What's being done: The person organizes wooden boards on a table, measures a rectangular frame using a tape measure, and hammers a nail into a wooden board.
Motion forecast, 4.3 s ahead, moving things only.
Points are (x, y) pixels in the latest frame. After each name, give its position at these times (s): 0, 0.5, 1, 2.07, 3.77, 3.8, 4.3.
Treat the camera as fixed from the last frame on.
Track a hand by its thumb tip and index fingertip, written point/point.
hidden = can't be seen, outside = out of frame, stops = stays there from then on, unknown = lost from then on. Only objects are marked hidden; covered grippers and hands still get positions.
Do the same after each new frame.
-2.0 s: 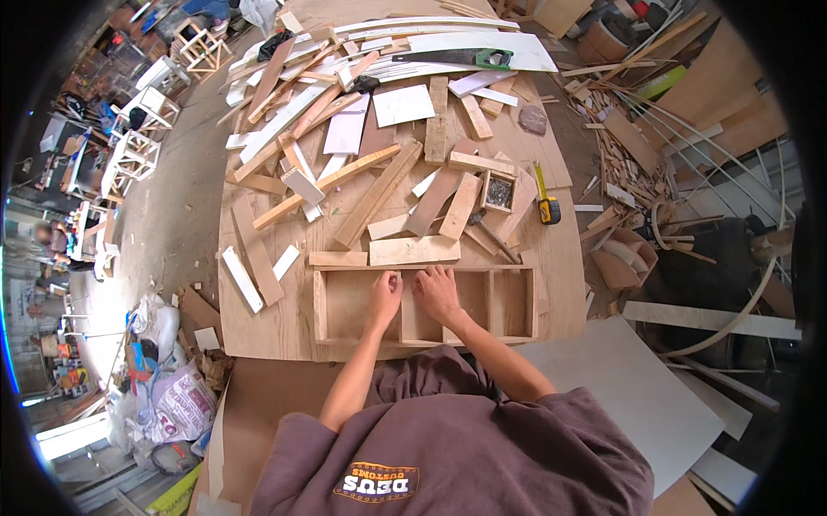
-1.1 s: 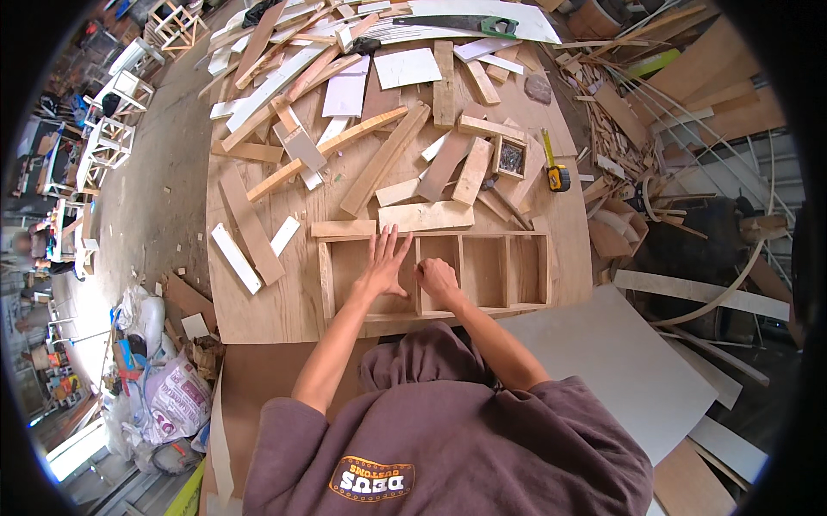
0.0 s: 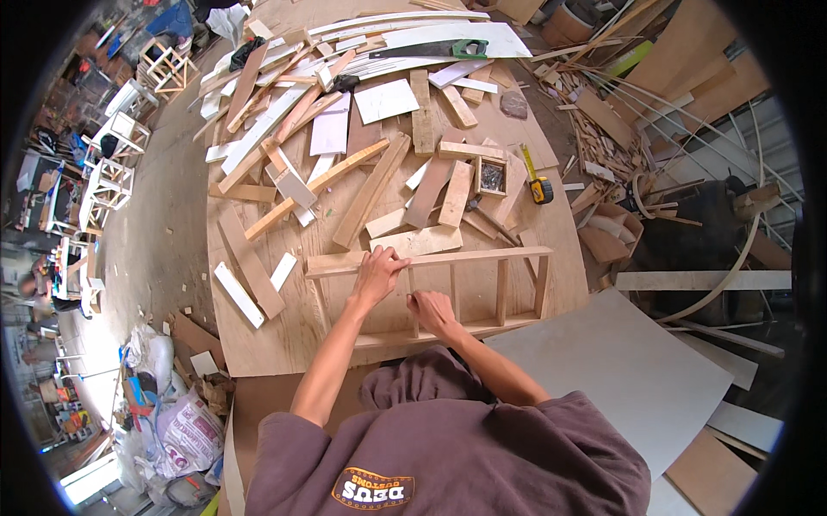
ladder-like wooden frame: (433, 297) (433, 272) (432, 267) (434, 276) (438, 285) stops
left hand: (398, 269)/(411, 261) (399, 267)/(416, 254) (402, 284)/(401, 257) (418, 294)/(402, 263) (415, 303)/(403, 269) stops
right hand: (409, 297)/(420, 304) (407, 282)/(416, 287) (402, 286)/(411, 290) (408, 297)/(416, 299) (465, 293)/(467, 259) stops

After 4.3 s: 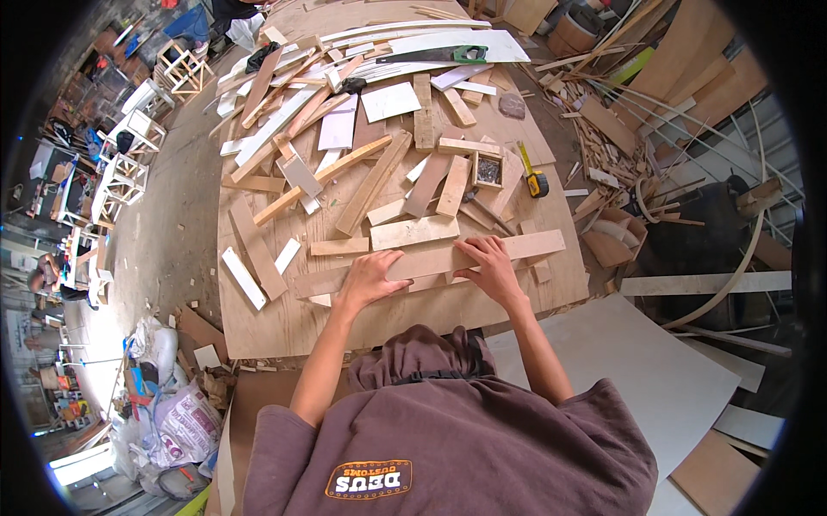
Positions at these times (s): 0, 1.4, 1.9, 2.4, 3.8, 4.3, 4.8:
ladder-like wooden frame: (432, 267) (414, 284) (456, 263) (453, 273) stops
left hand: (411, 284)/(399, 254) (383, 308)/(374, 278) (424, 288)/(419, 255) (413, 302)/(412, 269) stops
right hand: (457, 275)/(460, 242) (437, 293)/(433, 262) (481, 264)/(484, 239) (490, 187)/(490, 182) (478, 182)/(478, 177) (493, 172)/(493, 170) (482, 189)/(484, 189)

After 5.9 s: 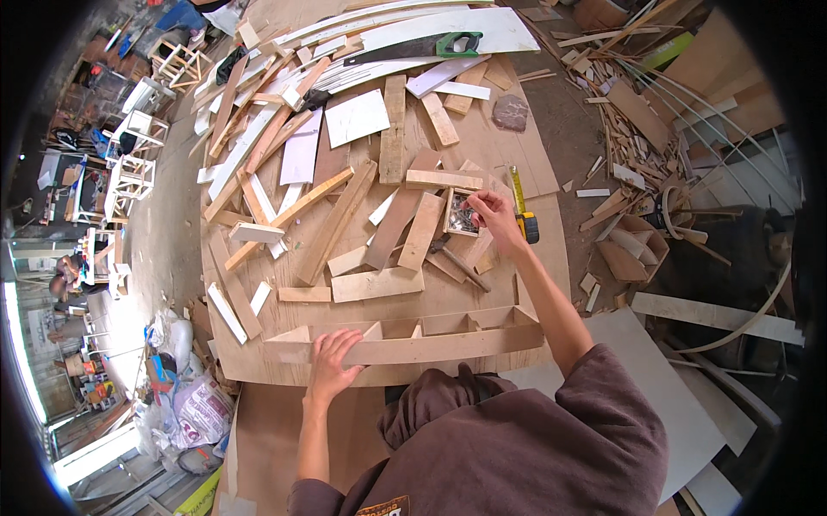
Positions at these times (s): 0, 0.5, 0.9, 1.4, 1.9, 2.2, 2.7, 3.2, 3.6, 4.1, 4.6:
ladder-like wooden frame: (406, 342) (400, 342) (391, 342) (399, 323) (395, 328) stops
small metal nail: hidden (476, 231) (489, 269) (411, 314) (382, 324) (387, 320) stops
left hand: (361, 368)/(361, 337) (361, 365)/(360, 335) (366, 361)/(361, 332) (375, 342)/(368, 310) (379, 349)/(372, 316) stops
right hand: (473, 197)/(468, 201) (475, 229)/(476, 222) (492, 270)/(493, 263) (407, 326)/(412, 305) (387, 328)/(385, 318) (393, 326)/(391, 316) (394, 326)/(393, 316) stops

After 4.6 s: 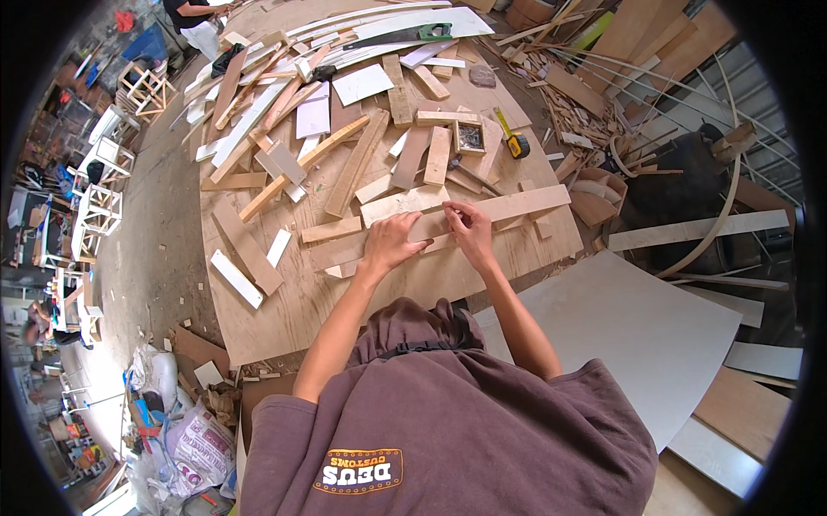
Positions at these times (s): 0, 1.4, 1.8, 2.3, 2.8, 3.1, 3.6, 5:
hammer: (474, 178) (474, 178) (474, 178) (474, 178) (474, 178) (474, 178) (474, 178) (471, 220)
small metal nail: (438, 209) (426, 235) (427, 234) (425, 233) (427, 237) (429, 234) (429, 234) (423, 239)
left hand: (432, 245)/(419, 214) (431, 244)/(421, 215) (433, 245)/(422, 215) (434, 244)/(421, 213) (427, 242)/(426, 219) (431, 240)/(426, 230) (431, 238)/(426, 225) (424, 241)/(421, 236)
right hand: (449, 211)/(445, 205) (437, 234)/(431, 230) (437, 235)/(431, 230) (435, 238)/(431, 231) (434, 237)/(437, 219) (435, 237)/(440, 212) (434, 242)/(442, 197) (474, 229)/(470, 216)

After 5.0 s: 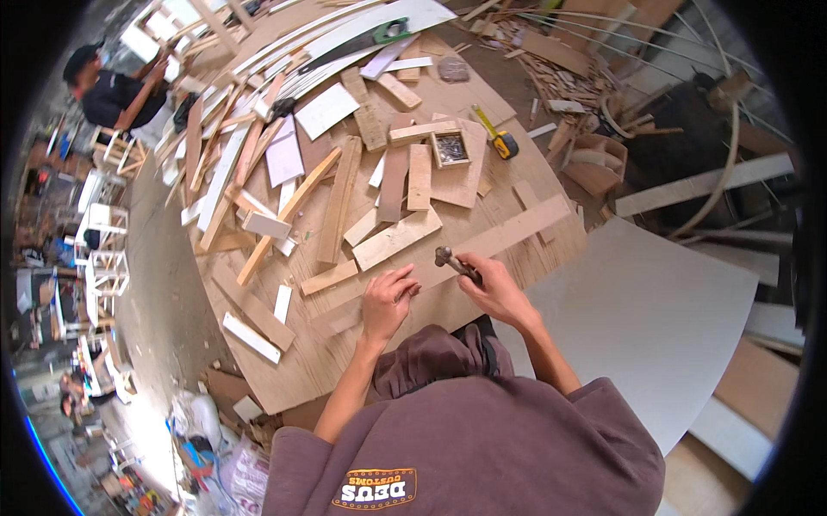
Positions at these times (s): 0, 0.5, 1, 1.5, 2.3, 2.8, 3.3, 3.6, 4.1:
hammer: (459, 266) (459, 291) (472, 278) (445, 290) (444, 292) (435, 285) (439, 289) (438, 286) (447, 289)
right hand: (463, 278)/(458, 261) (451, 309)/(458, 290) (461, 294)/(471, 275) (439, 308)/(448, 286) (436, 313)/(444, 287) (433, 309)/(440, 282) (439, 309)/(446, 284) (435, 309)/(441, 283) (439, 312)/(451, 285)

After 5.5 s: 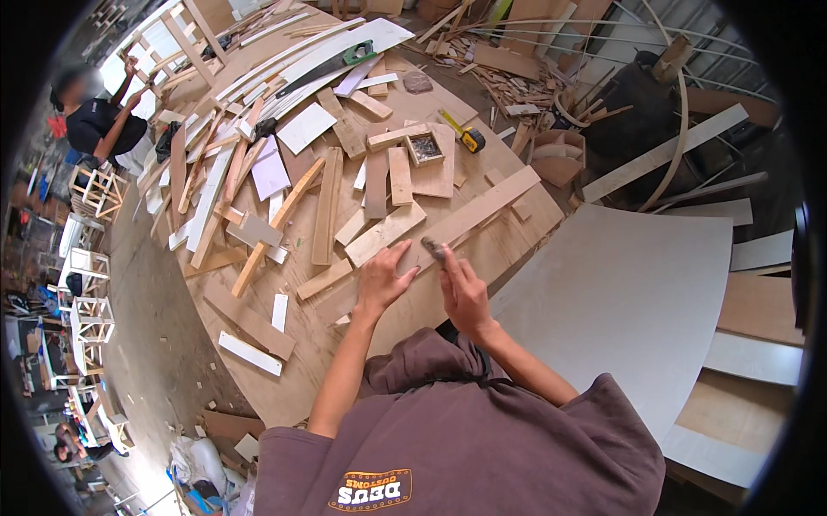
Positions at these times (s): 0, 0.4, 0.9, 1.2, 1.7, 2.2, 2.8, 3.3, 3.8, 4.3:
hammer: (439, 257) (430, 262) (446, 258) (444, 258) (437, 252) (434, 256) (462, 236) (464, 213) (461, 240) (439, 245)
right hand: (440, 272)/(442, 245) (436, 276)/(434, 248) (442, 271)/(444, 242) (441, 271)/(443, 244) (440, 269)/(444, 242) (442, 267)/(443, 242) (462, 248)/(463, 230) (462, 233)/(465, 213) (450, 252)/(452, 229) (447, 260)/(446, 235)

